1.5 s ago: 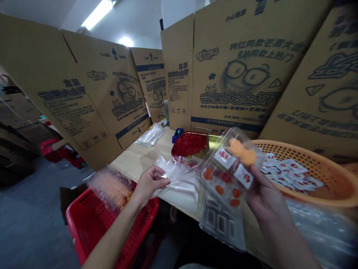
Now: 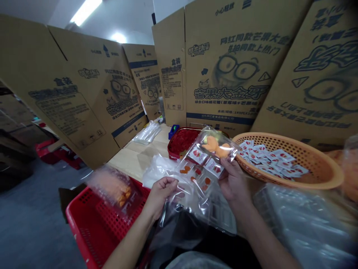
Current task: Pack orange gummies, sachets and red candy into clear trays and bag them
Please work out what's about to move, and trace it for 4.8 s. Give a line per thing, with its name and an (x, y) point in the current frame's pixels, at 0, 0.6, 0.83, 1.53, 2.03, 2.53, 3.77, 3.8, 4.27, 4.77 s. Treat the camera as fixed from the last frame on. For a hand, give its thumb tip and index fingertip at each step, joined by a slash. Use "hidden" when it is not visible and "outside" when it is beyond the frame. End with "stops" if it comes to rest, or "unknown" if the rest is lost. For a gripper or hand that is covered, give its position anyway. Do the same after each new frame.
clear lidded tray of sweets: (205, 162) (200, 168) (199, 170) (185, 189) (166, 217) (155, 230) (116, 193) (116, 194) (115, 193) (123, 194)
clear plastic bag: (180, 209) (180, 212) (183, 215) (181, 212) (163, 223) (152, 232) (110, 189) (111, 190) (108, 187) (117, 188)
left hand: (177, 182)/(176, 183) (178, 179)/(177, 180) (177, 177)/(179, 179) (173, 175)/(175, 178) (167, 180)/(169, 180) (159, 188)/(165, 191) (110, 201)/(114, 199) (110, 201)/(114, 198) (120, 195)/(113, 192) unknown
right hand: (220, 158)/(224, 155) (214, 159)/(218, 156) (212, 161)/(216, 158) (196, 173)/(204, 155) (185, 190)/(186, 177) (173, 196)/(175, 200) unknown

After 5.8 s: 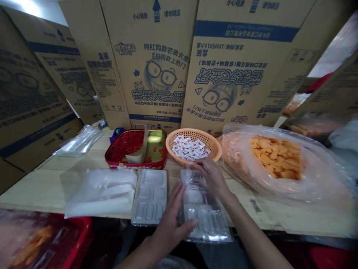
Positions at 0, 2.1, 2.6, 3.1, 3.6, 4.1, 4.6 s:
clear compartment tray: (202, 203) (203, 201) (211, 195) (202, 197) (183, 197) (161, 196) (152, 193)
orange crescent gummy: hidden hidden (203, 169) (193, 168) (176, 169) (153, 171) (143, 172)
orange crescent gummy: hidden hidden hidden hidden hidden (160, 166) (152, 169)
left hand: (195, 222)/(187, 187) (214, 190)/(207, 176) (207, 187)/(199, 175) (196, 186)/(191, 174) (177, 188)/(173, 175) (153, 189)/(152, 177) (142, 186)/(142, 176)
right hand: (195, 164)/(194, 164) (213, 173)/(205, 169) (269, 164)/(267, 165) (272, 157)/(272, 160) (196, 165)/(192, 166) (163, 178)/(157, 178) (193, 163)/(186, 160)

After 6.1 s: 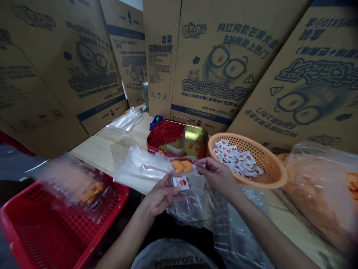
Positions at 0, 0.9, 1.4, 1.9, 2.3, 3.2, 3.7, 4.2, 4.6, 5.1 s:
clear compartment tray: (186, 190) (165, 177) (151, 167) (150, 162) stops
orange crescent gummy: (177, 166) (153, 161) (139, 155) (137, 150) stops
orange crescent gummy: (187, 165) (162, 158) (148, 152) (145, 147) (146, 147) (145, 146) (148, 147) (147, 146) (149, 146) (146, 146)
white and red sachet: (181, 182) (158, 174) (144, 166) (142, 161) (142, 159) (142, 158) (145, 158) (145, 158) (146, 158) (143, 159)
white and red sachet: (200, 166) (169, 169) (155, 161) (152, 156) (153, 155) (152, 154) (155, 153) (155, 153) (157, 153) (153, 154)
small orange candies: hidden hidden hidden hidden hidden hidden (160, 163) (151, 173) (152, 171) (147, 172)
left hand: (180, 190)/(177, 171) (159, 181)/(153, 164) (145, 171)/(139, 158) (143, 165)/(137, 154) (143, 164)/(139, 153) (142, 163)/(138, 153) (146, 163)/(141, 153) (146, 162)/(141, 153) (146, 162)/(142, 152) (143, 163)/(139, 153)
right hand: (197, 167)/(195, 166) (174, 165)/(178, 166) (193, 153)/(193, 152) (190, 153)/(190, 153) (168, 159)/(162, 163) (194, 159)/(189, 158) (162, 164)/(158, 167) (161, 167)/(157, 168) (156, 171)/(154, 174) (191, 139)/(190, 141)

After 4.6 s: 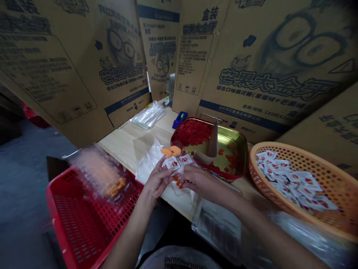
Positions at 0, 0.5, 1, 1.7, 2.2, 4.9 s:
clear compartment tray: (178, 170) (176, 169) (172, 166) (171, 168) (171, 177) (183, 198)
orange crescent gummy: (166, 152) (163, 152) (158, 151) (159, 152) (158, 159) (169, 178)
orange crescent gummy: (176, 150) (172, 149) (167, 148) (167, 149) (167, 156) (181, 175)
white and red sachet: (172, 164) (168, 163) (164, 163) (164, 163) (163, 172) (172, 194)
white and red sachet: (185, 159) (180, 159) (175, 158) (175, 159) (175, 168) (188, 189)
small orange candies: hidden (191, 172) (187, 170) (187, 177) (188, 183) (203, 209)
small orange candies: (178, 181) (173, 180) (168, 179) (168, 180) (167, 190) (176, 220)
small red candy: hidden hidden hidden (180, 170) (177, 182) hidden
left hand: (173, 170)/(167, 155) (169, 170)/(163, 156) (164, 168)/(156, 155) (164, 170)/(159, 156) (163, 180)/(158, 161) (176, 209)/(167, 179)
right hand: (184, 183)/(182, 187) (228, 147)/(226, 149) (193, 142)/(194, 143) (181, 171)/(178, 169) (216, 185)/(214, 182) (302, 245)/(286, 231)

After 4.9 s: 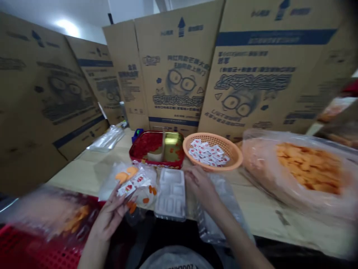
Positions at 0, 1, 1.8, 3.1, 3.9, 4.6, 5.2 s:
clear compartment tray: (136, 188) (122, 182) (126, 182) (135, 190) (134, 191) (136, 191) (142, 197)
orange crescent gummy: (122, 177) (109, 173) (112, 172) (121, 178) (119, 180) (124, 177) (132, 179)
orange crescent gummy: (132, 172) (118, 168) (121, 168) (131, 173) (129, 174) (134, 174) hidden
white and red sachet: (127, 188) (115, 181) (118, 180) (127, 188) (125, 190) (127, 190) (134, 195)
white and red sachet: (139, 180) (126, 174) (129, 174) (138, 181) (136, 183) (139, 184) (147, 189)
small orange candies: (152, 190) (137, 180) (139, 181) (150, 191) (148, 192) (149, 197) (155, 207)
small orange candies: (132, 206) (120, 194) (123, 194) (131, 205) (129, 207) (128, 207) (133, 215)
small red candy: hidden hidden (131, 184) (141, 194) (138, 195) (139, 197) (145, 206)
clear plastic tray lid: (171, 193) (171, 193) (171, 193) (171, 193) (171, 195) (171, 192) (149, 195)
left hand: (128, 195)/(123, 180) (114, 186)/(108, 178) (116, 184)/(114, 174) (126, 195)/(122, 182) (124, 197)/(120, 183) (124, 195)/(123, 179) (127, 200)/(132, 183)
right hand: (188, 176)/(184, 174) (133, 145)/(134, 142) (131, 172)/(129, 173) (173, 171)/(171, 168) (171, 169)/(174, 168) (158, 154)/(166, 162) (126, 170)/(135, 165)

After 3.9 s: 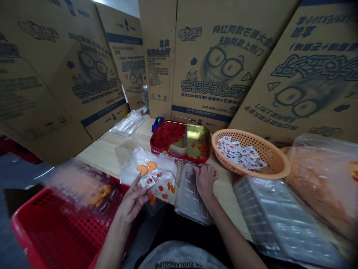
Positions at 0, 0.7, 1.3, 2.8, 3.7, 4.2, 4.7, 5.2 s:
clear compartment tray: (157, 183) (159, 184) (168, 193) (187, 179) (201, 138) (196, 146) (173, 167) (164, 191)
orange crescent gummy: (143, 169) (148, 167) (157, 172) (181, 156) (210, 116) (201, 126) (171, 144) (158, 166)
orange crescent gummy: (152, 165) (158, 165) hidden (191, 158) (221, 127) (212, 134) (183, 147) (169, 168)
white and red sachet: (148, 181) (150, 181) (159, 189) (180, 174) (193, 130) (186, 141) (166, 165) (154, 191)
white and red sachet: (159, 176) (163, 177) (174, 185) (194, 174) (207, 141) (200, 150) (179, 166) (171, 190)
small orange candies: (171, 188) (173, 193) (183, 207) (199, 193) (195, 159) (192, 168) (182, 188) (174, 214)
small orange candies: (152, 199) (151, 199) (159, 211) (176, 193) (177, 142) (173, 154) (163, 181) (150, 214)
small red candy: (161, 188) (162, 191) (172, 203) (188, 191) (189, 146) (186, 158) (173, 183) (164, 210)
clear plastic tray lid: (194, 194) (205, 197) (174, 192) (188, 177) (203, 136) (196, 145) (173, 165) (164, 189)
clear plastic bag: (140, 164) (140, 164) (140, 164) (136, 160) (161, 206) (159, 212) (165, 210) (162, 215)
left hand: (148, 188)/(142, 172) (148, 186)/(146, 169) (153, 194)/(156, 175) (120, 144)/(120, 144) (160, 190)/(153, 185) (155, 182)/(151, 182) (161, 178)/(163, 178) (152, 176)/(153, 177)
right hand: (196, 166)/(198, 166) (191, 150)/(197, 160) (150, 160)/(158, 156) (192, 166)/(191, 163) (214, 133)/(215, 131) (205, 143)/(207, 139) (183, 158)/(182, 155) (174, 165)/(173, 151)

